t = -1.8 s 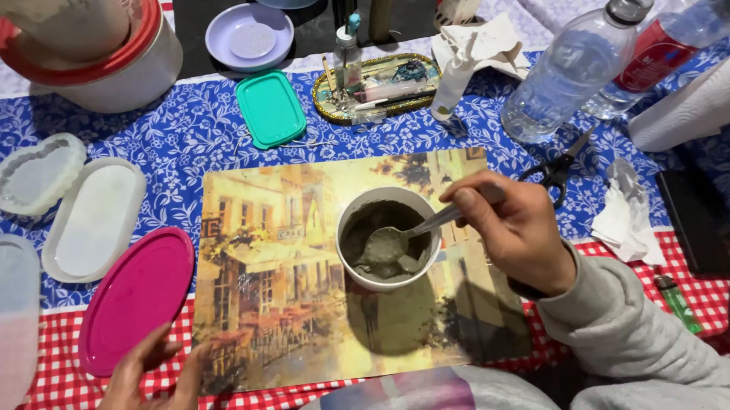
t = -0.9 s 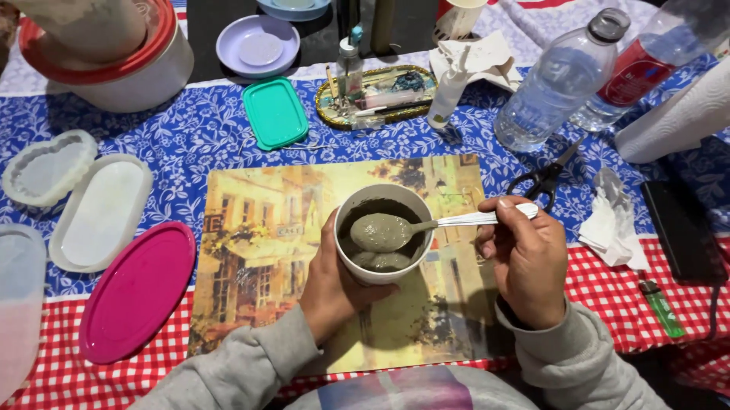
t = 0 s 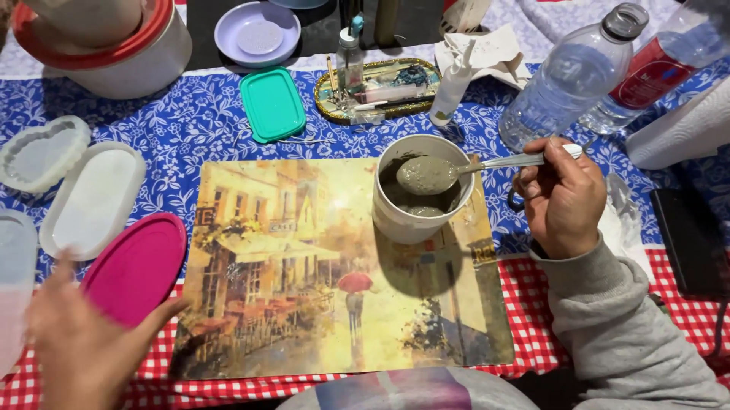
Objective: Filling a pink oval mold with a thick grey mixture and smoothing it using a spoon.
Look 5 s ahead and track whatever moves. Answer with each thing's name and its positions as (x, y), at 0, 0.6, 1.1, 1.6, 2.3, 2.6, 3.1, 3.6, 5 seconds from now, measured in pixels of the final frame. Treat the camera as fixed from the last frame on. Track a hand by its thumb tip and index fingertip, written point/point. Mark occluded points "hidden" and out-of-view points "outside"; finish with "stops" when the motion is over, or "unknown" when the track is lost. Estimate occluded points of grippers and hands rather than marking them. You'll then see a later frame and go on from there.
metal spoon: (487, 164) (493, 165) (493, 167) (497, 160) (502, 162) (481, 203) (426, 291) (427, 292) (500, 163)
pink oval mold: (133, 271) (134, 276) (131, 267) (340, 260) (334, 286) (346, 284) (348, 275) (348, 274) (359, 279)
left hand: (182, 304)/(66, 253) (161, 330)/(45, 290) (176, 313)/(73, 257) (319, 312)/(299, 216) (306, 342)/(287, 239) (319, 338)/(295, 229) (323, 333)/(289, 223) (323, 334)/(290, 225) (330, 330)/(317, 232)
right hand: (558, 140)/(539, 148) (569, 143)/(546, 150) (566, 144)/(543, 152) (577, 137)/(551, 148) (586, 140)/(557, 150) (573, 169)/(543, 180) (514, 324)/(483, 293) (519, 318)/(485, 292) (559, 138)/(539, 147)

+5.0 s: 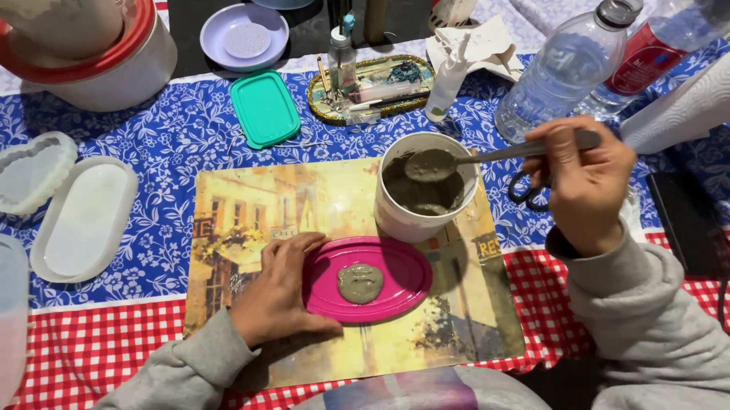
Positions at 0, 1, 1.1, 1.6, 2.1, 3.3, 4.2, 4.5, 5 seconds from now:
white plastic cup of grey mixture: (424, 186) (358, 194) (335, 201) (304, 200) (301, 192) (289, 176) (290, 177) (291, 177) (297, 185)
metal spoon: (500, 154) (430, 199) (407, 204) (361, 198) (373, 172) (423, 272) (429, 271) (433, 270) (457, 233)
left hand: (338, 332)/(319, 234) (363, 229)/(333, 156) (337, 227)/(300, 170) (322, 227)/(272, 177) (319, 222)/(262, 169) (312, 214)/(240, 156) (316, 214)/(239, 157) (315, 215)/(241, 157) (315, 217)/(244, 161)
right hand: (557, 126)/(537, 136) (495, 221)/(479, 202) (457, 219)/(443, 208) (398, 174)/(381, 181) (420, 152)/(403, 158) (483, 279)/(463, 273) (475, 277)/(460, 270) (480, 277)/(466, 269) (530, 210)/(504, 215)

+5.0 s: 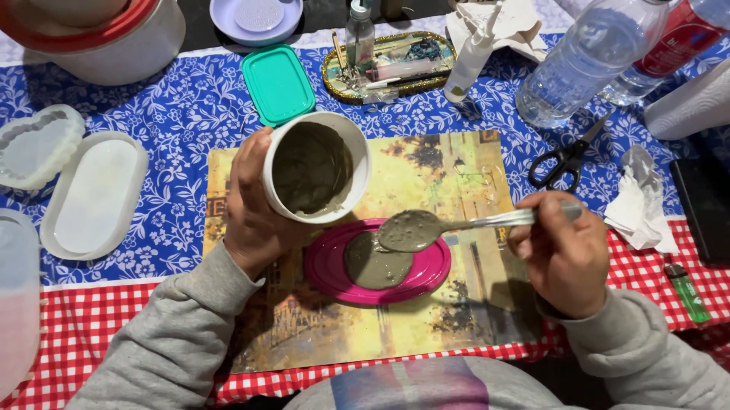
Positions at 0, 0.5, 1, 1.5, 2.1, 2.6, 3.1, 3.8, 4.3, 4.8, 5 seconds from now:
white plastic cup of grey mixture: (313, 169) (332, 196) (328, 185) (327, 179) (309, 162) (294, 153) (284, 146) stops
metal spoon: (477, 222) (395, 174) (385, 188) (393, 170) (460, 193) (460, 261) (467, 254) (492, 231) (492, 236) (502, 233) (502, 231)
pink oval mold: (378, 262) (378, 262) (378, 262) (378, 262) (378, 262) (378, 262) (378, 262) (382, 263) (395, 262) (402, 254) (404, 253)
left hand: (330, 202)/(261, 141) (341, 215)/(295, 169) (337, 204)/(293, 161) (342, 209)/(284, 152) (326, 206)/(263, 136) (322, 199)/(239, 125) (325, 191)/(239, 124) (307, 258)/(310, 274) (325, 264)/(325, 282) (333, 251)/(334, 266) (336, 252)/(335, 267)
right hand: (556, 200)/(528, 205) (427, 173)/(411, 170) (436, 166)/(416, 172) (451, 148)/(430, 154) (538, 161)/(514, 168) (514, 264)/(495, 258) (524, 251)/(505, 248) (563, 217)/(536, 219) (560, 221)/(533, 222) (574, 220)/(546, 220) (573, 219)/(545, 219)

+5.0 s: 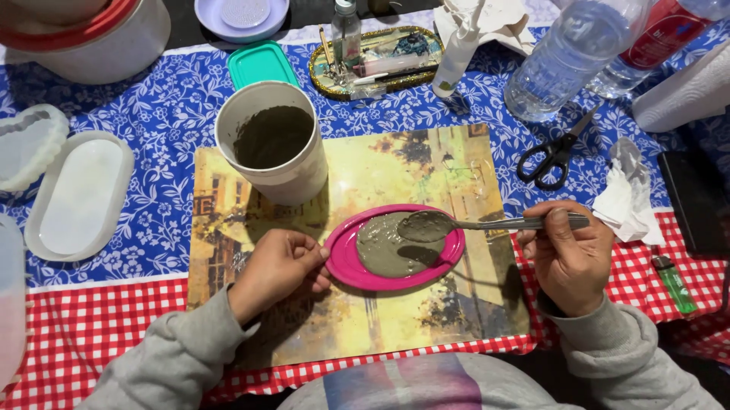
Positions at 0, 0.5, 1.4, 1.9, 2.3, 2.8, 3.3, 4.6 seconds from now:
metal spoon: (492, 224) (492, 224) (461, 250) (439, 259) (439, 267) (483, 241) (481, 173) (448, 156)
pink oval mold: (394, 247) (391, 248) (392, 247) (393, 246) (393, 246) (394, 247) (399, 221) (364, 192)
left hand: (326, 248)/(326, 262) (323, 249)/(323, 263) (354, 297)/(333, 223) (355, 295)/(333, 222) (356, 294)/(335, 222) (354, 291)/(333, 220) (374, 266)/(341, 192) (333, 237)/(314, 166)
right hand: (561, 211)/(534, 212) (559, 211)/(534, 211) (510, 250)/(491, 245) (481, 264)/(465, 257) (487, 270)/(471, 264) (536, 235)/(517, 233) (537, 142)/(514, 154) (489, 114)/(474, 131)

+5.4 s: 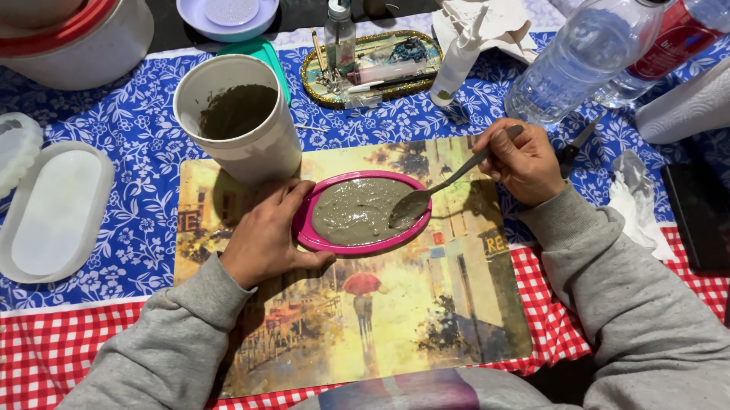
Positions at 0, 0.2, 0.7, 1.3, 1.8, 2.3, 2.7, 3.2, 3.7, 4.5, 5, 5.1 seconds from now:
metal spoon: (456, 174) (455, 175) (463, 168) (476, 159) (472, 164) (468, 163) (473, 166) (476, 162) (482, 156) (436, 185) (427, 202) (419, 210)
right hand: (498, 131)/(482, 148) (496, 133)/(482, 149) (506, 128)/(490, 143) (518, 115)/(500, 135) (517, 129)/(500, 145) (510, 133)/(493, 146) (515, 146)/(500, 152) (520, 135)/(503, 146) (527, 120)/(511, 139) (479, 166)/(462, 171) (470, 187)/(454, 190) (457, 199)/(441, 200)

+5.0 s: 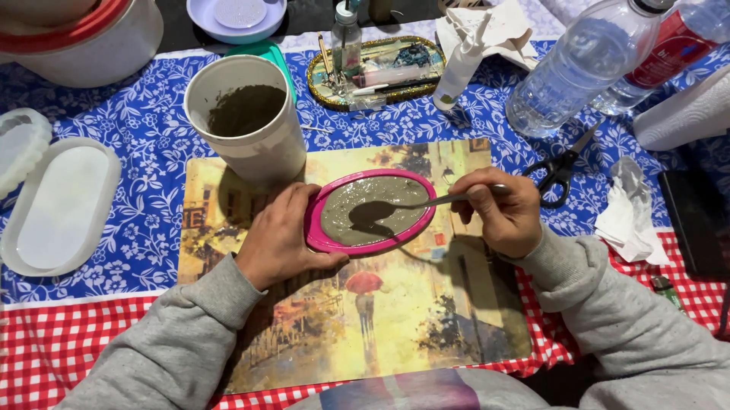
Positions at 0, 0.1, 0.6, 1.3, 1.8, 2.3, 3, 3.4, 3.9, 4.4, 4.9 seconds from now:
white plastic cup of grey mixture: (248, 120) (248, 120) (248, 120) (248, 120) (248, 120) (248, 120) (239, 120) (300, 174) (331, 208) (315, 182) (318, 190)
metal spoon: (431, 203) (422, 211) (419, 216) (432, 182) (429, 177) (464, 161) (472, 156) (484, 153) (396, 198) (395, 187) (398, 175)
left hand: (345, 257)/(320, 189) (345, 256)/(320, 189) (345, 256)/(318, 189) (344, 256)/(320, 188) (345, 256)/(320, 189) (288, 218)/(202, 165) (289, 171)/(198, 112) (308, 185)/(239, 145) (320, 217)/(299, 189) (331, 223)/(275, 160) (327, 210)/(267, 171)
right hand: (474, 188)/(457, 191) (461, 200)/(445, 201) (460, 205)/(442, 207) (475, 147)/(460, 162) (469, 147)/(455, 160) (520, 124)/(504, 138) (530, 117)/(512, 134) (561, 104)/(537, 120) (429, 208)/(416, 197) (451, 170)/(426, 173) (467, 147)/(441, 155)

